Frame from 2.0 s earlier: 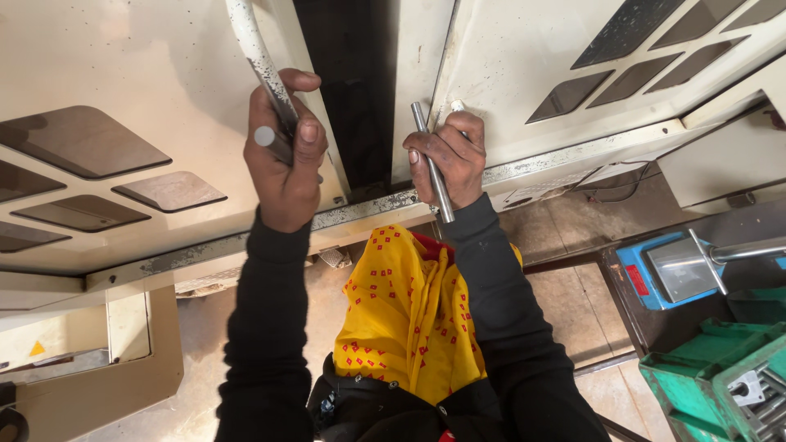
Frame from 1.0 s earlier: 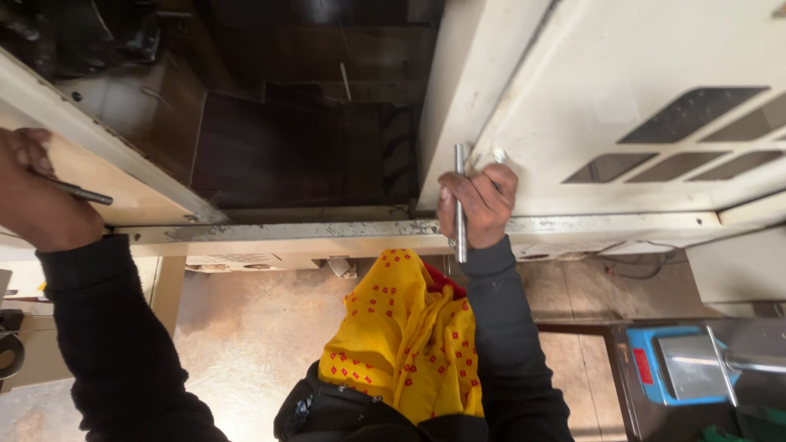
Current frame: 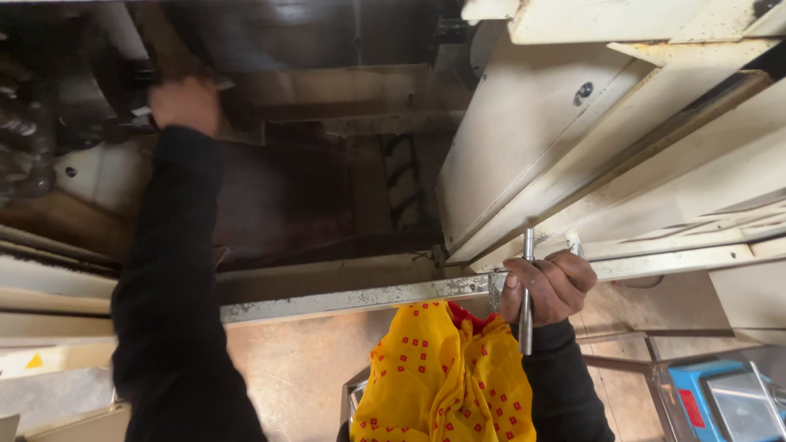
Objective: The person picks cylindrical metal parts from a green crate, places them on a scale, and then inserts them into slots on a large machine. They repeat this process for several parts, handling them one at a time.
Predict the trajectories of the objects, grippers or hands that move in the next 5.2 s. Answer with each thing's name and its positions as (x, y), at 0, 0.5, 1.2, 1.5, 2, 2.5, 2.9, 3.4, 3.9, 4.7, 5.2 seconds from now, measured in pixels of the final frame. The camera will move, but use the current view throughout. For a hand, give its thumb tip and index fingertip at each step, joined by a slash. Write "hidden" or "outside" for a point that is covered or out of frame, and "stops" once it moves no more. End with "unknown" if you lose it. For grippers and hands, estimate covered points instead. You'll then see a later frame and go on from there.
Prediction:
steel rod with stepped end: (330, 322) (469, 357) outside (620, 398) (536, 294) (528, 292) stops
plain steel rod: (527, 291) (530, 363) hidden hidden hidden hidden hidden hidden hidden hidden hidden
machined steel rod: hidden hidden hidden hidden outside (755, 435) (742, 435) (743, 436) (750, 421) (758, 424) (775, 427)
left hand: (210, 79)/(205, 80) (455, 356)/(486, 341) outside (630, 407)/(649, 402) (546, 293)/(551, 291) (542, 291)/(544, 290) stops
right hand: (521, 274)/(513, 266) (517, 357)/(517, 348) outside outside (764, 440)/(775, 441) (725, 425)/(744, 432) (713, 424)/(736, 440) (714, 424)/(734, 439) (737, 416)/(756, 429) (739, 412)/(762, 426) (748, 412)/(761, 415)

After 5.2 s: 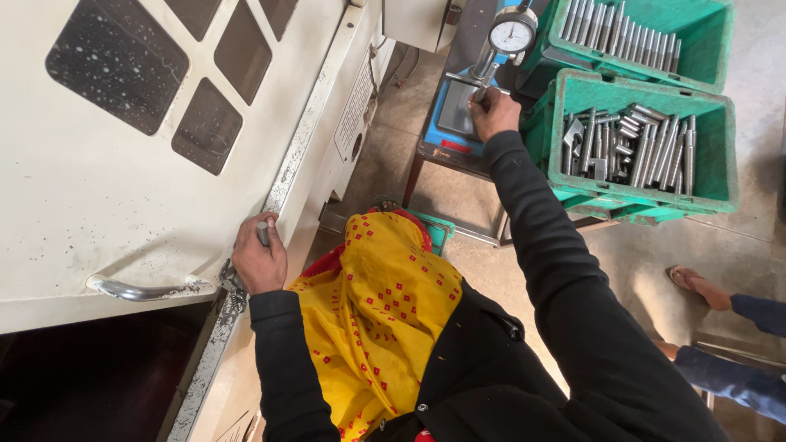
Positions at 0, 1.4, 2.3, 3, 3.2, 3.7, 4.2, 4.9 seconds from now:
steel rod with stepped end: (264, 232) (270, 231) (271, 228) (269, 228) (266, 229) (388, 297) (376, 289) (362, 297)
machined steel rod: (481, 91) (491, 82) (539, 111) (581, 114) (576, 121) (435, 231) (396, 248) (418, 271)
square metal gauge with round hole: (574, 133) (574, 133) (574, 133) hidden hidden hidden (380, 268) (361, 272)
left hand: (270, 220)/(271, 215) (275, 222)/(274, 214) (275, 220)/(274, 211) (273, 217)/(274, 211) (272, 215)/(272, 211) (374, 248)/(394, 250) (363, 252)/(371, 243) (350, 260)/(366, 258)
right hand: (465, 101)/(471, 93) (469, 100)/(481, 93) (518, 105)/(511, 108) (567, 122)/(597, 124) (558, 128)/(588, 128) (451, 232)/(445, 220) (411, 254)/(400, 242) (421, 273)/(407, 267)

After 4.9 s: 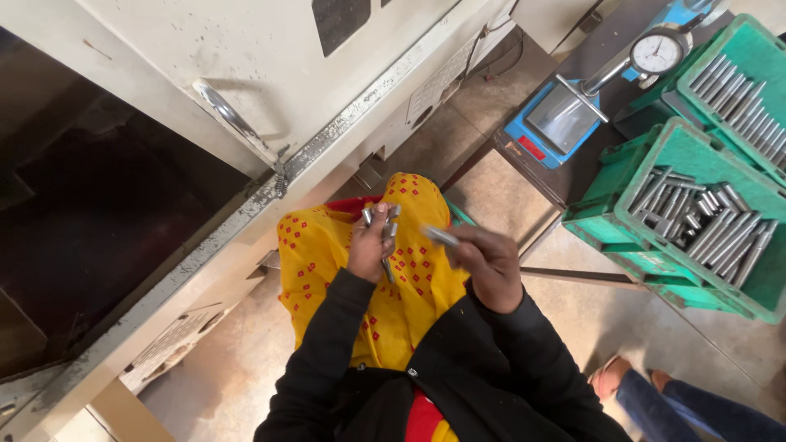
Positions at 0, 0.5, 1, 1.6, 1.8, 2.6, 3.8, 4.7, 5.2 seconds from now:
steel rod with stepped end: (378, 246) (382, 242) (389, 251) (405, 230) (427, 225) (407, 251) (417, 286) (411, 283) (405, 292)
machined steel rod: (448, 239) (411, 233) (416, 220) (438, 252) (468, 252) (740, 238) (468, 224) (419, 244) (414, 248)
square metal gauge with round hole: (391, 221) (404, 233) (401, 235) (438, 242) (463, 240) (703, 240) (713, 219) stops
small notched metal gauge: (655, 222) (655, 222) (655, 222) (655, 222) (655, 222) (655, 222) (445, 244) (409, 239) (416, 242)
left hand: (384, 207)/(398, 213) (398, 211)/(409, 221) (392, 210)/(405, 216) (426, 221)/(432, 232) (446, 217)/(451, 227) (424, 224)/(431, 225) (437, 228)/(460, 240) (400, 229)/(411, 226) (404, 228)/(417, 234)
right hand: (450, 242)/(438, 232) (423, 240)/(418, 240) (430, 234)/(426, 217) (432, 256)/(438, 253) (455, 253)/(473, 254) (692, 240)/(725, 246) (457, 235)/(464, 211) (427, 255)/(421, 235) (422, 260)/(425, 250)

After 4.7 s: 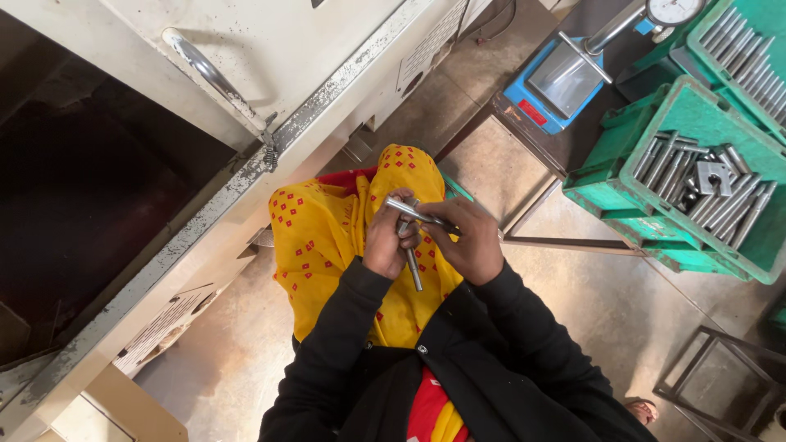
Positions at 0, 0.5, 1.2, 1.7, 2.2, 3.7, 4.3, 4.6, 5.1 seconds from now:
steel rod with stepped end: (410, 255) (405, 265) (382, 259) (383, 247) (368, 227) (362, 256) (426, 219) (409, 270) (407, 251)
machined steel rod: (420, 215) (414, 220) (622, 148) (617, 165) (735, 101) hidden hidden hidden hidden
plain steel rod: hidden hidden hidden hidden hidden hidden (459, 220) (586, 222) (492, 217)
small notched metal gauge: (407, 211) (414, 214) (541, 191) (612, 178) hidden (669, 146) (452, 220) (593, 179) (655, 169)
left hand: (397, 200)/(409, 197) (403, 199)/(416, 205) (372, 207)/(384, 206) (379, 193)/(389, 198) (365, 192)/(375, 198) (346, 205)/(357, 208) (437, 209)/(442, 198) (422, 230)/(427, 218) (409, 217)/(423, 217)
right hand: (428, 226)/(422, 206) (423, 232)/(426, 222) (618, 167)/(603, 157) (618, 155)/(607, 154) (738, 90)/(736, 92) (648, 145)/(673, 131) (445, 222)/(439, 221) (597, 195)/(584, 196) (481, 221)/(478, 216)

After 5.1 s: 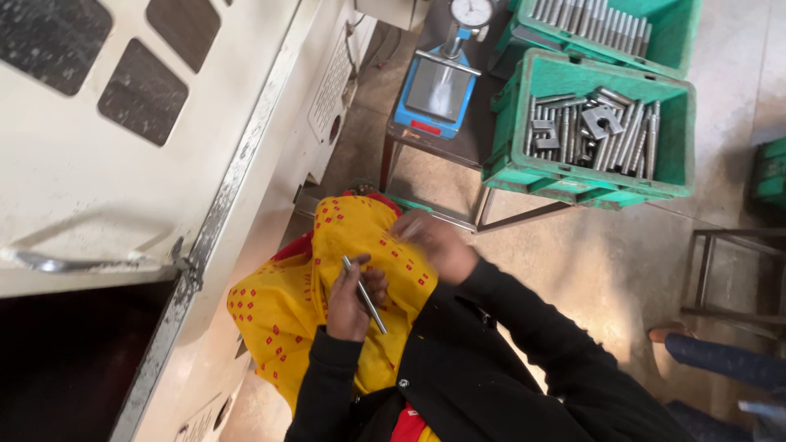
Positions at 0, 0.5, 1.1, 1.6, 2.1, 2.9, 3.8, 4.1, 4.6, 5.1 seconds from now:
steel rod with stepped end: (365, 295) (289, 276) (252, 311) (229, 368) (168, 434) outside outside outside outside outside
plain steel rod: (425, 233) (305, 280) (272, 323) (248, 310) (106, 228) (101, 220) (97, 231) (97, 232) (99, 237) (98, 240)
left hand: (353, 264)/(368, 256) (260, 271)/(258, 254) (230, 309)/(248, 290) (212, 359)/(199, 330) (121, 440)/(139, 410) outside outside outside outside outside
right hand: (411, 244)/(404, 242) (341, 302)/(318, 266) (285, 334)/(261, 321) (269, 326)/(264, 326) (58, 244)/(50, 211) (63, 237)/(67, 219) (53, 252)/(61, 228) (53, 254)/(64, 230) (56, 257)/(66, 237) (50, 260)/(61, 242)

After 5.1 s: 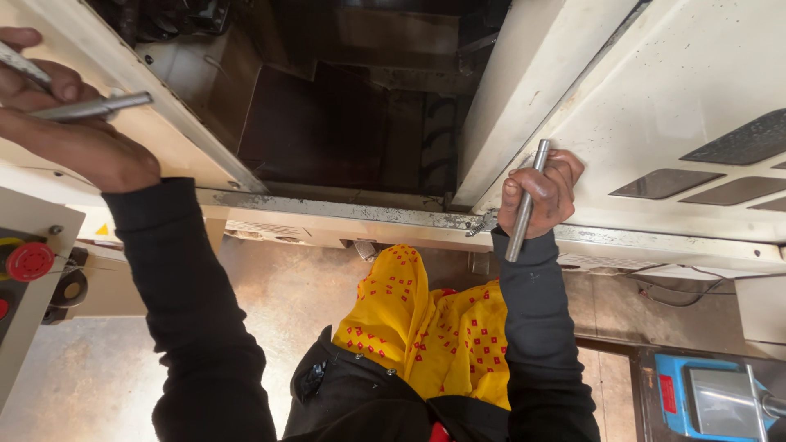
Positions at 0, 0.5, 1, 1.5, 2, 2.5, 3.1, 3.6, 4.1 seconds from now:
cream sliding machine door with white handle: (104, 104) (157, 108) (174, 106) (152, 109) (149, 107) (146, 105) (147, 106) (133, 103) hidden
cream sliding machine door with chrome handle: (657, 141) (657, 141) (657, 141) (657, 141) (657, 141) (657, 141) (652, 136) (730, 163) outside
steel rod with stepped end: (80, 110) (173, 116) (199, 120) (197, 122) (197, 120) (196, 118) (199, 123) (125, 122) hidden
plain steel rod: (527, 200) (524, 202) (522, 204) (525, 202) (523, 203) (522, 205) (516, 201) (661, 199) hidden
left hand: outside/(46, 72) (89, 118)/(194, 73) (111, 109)/(230, 95) (134, 109)/(193, 58) (119, 109)/(234, 92) (116, 107)/(233, 90) (124, 108)/(232, 95) (50, 76)/(120, 87) unknown
right hand: (509, 179)/(514, 175) (507, 179)/(512, 177) (503, 178)/(509, 179) (506, 183)/(514, 177) (504, 181)/(511, 180) (505, 185)/(510, 184) (502, 175)/(508, 180) (660, 172)/(660, 176) outside

